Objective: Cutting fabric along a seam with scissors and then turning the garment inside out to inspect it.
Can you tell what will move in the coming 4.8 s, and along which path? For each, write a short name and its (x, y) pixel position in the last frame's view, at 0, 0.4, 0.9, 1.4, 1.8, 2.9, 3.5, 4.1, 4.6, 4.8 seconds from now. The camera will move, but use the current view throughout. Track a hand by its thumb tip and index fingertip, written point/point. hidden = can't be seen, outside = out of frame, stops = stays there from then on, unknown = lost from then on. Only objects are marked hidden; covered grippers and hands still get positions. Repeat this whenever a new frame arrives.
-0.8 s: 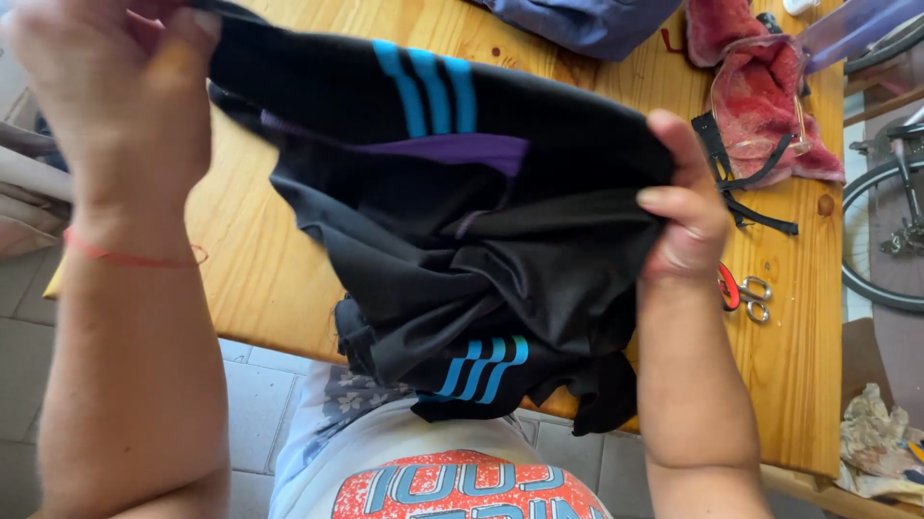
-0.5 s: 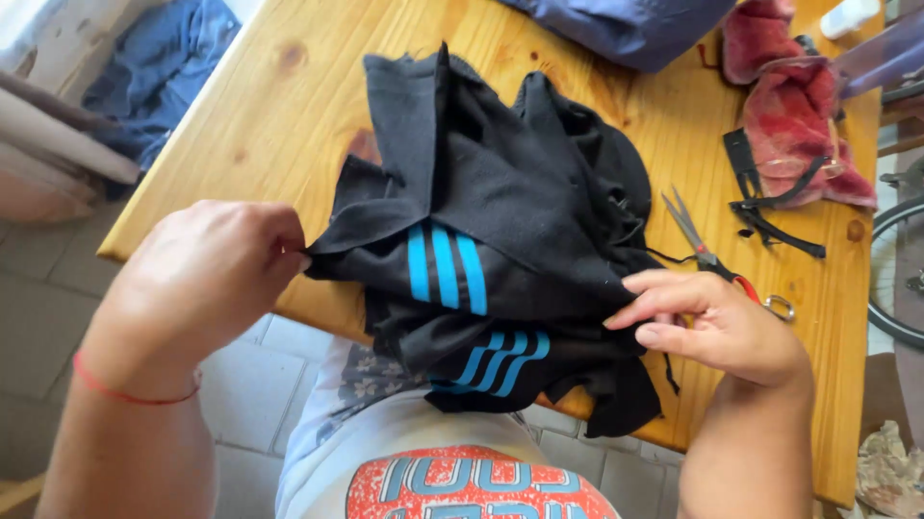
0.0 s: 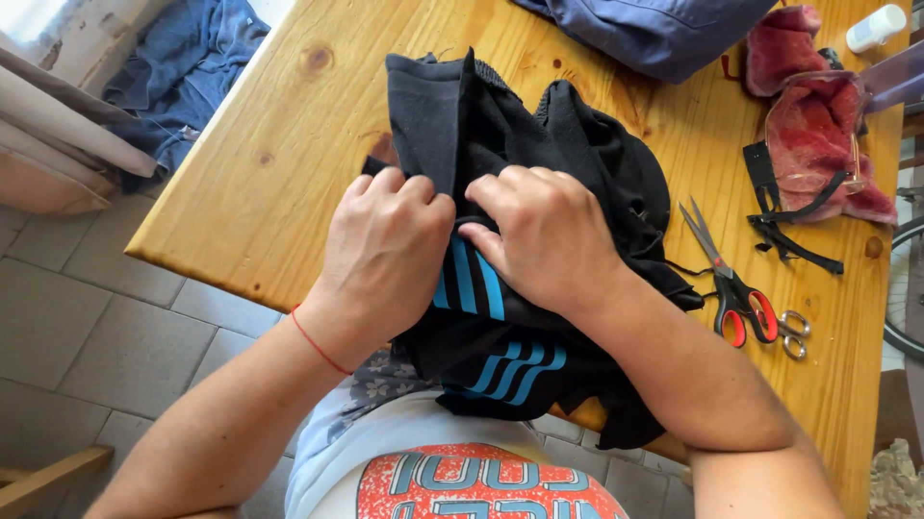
black track pants with blue stripes: (513, 274) (505, 248) (497, 236) (515, 232) (545, 240) (493, 201) (495, 249) (514, 256) (506, 247) (517, 246)
left hand: (436, 223)/(431, 238) (318, 186)/(301, 198) (322, 150)/(332, 155) (297, 149)/(280, 162) (543, 190)/(542, 105) (165, 68)/(132, 111) (192, 102)/(153, 154) (235, 174)/(196, 188) (221, 161)/(185, 182) (262, 163)/(212, 116)
right hand: (467, 236)/(478, 203) (613, 170)/(621, 170) (587, 133)/(546, 108) (666, 108)/(682, 152) (716, 84)/(670, 99) unknown

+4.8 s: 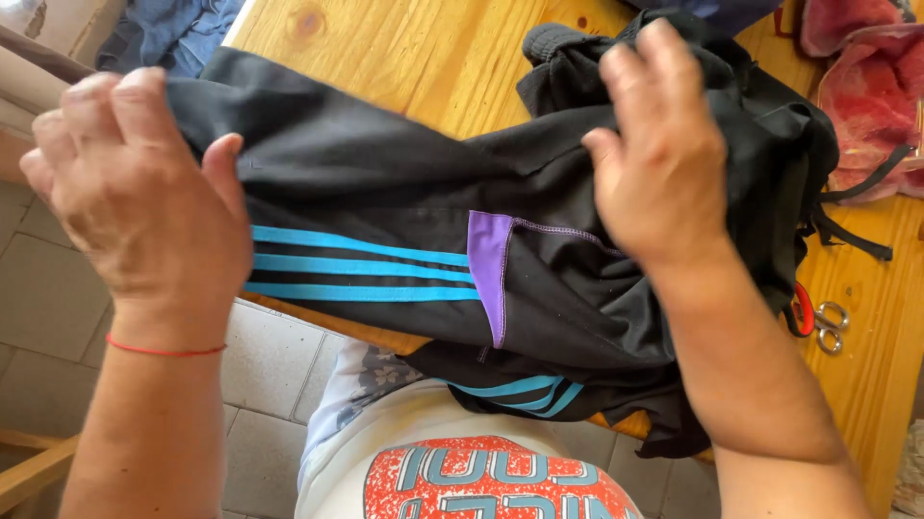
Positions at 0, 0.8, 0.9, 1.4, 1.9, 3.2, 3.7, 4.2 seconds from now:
black track pants with blue stripes: (527, 238) (510, 222) (511, 221) (507, 221) (503, 214) (514, 236) (517, 231) (505, 255)
left hand: (240, 146)/(178, 94) (351, 150)/(254, 41) (353, 151)/(279, 41) (433, 217)/(388, 84) (266, 66)/(256, 65) (112, 233)/(113, 201) (71, 204)/(106, 137) unknown
right hand: (588, 142)/(605, 67) (472, 218)/(490, 127) (471, 219)/(491, 126) (469, 219)/(495, 123) (472, 220)/(495, 125) (521, 437)/(515, 399) (716, 321)/(702, 307) (627, 414)/(613, 386)

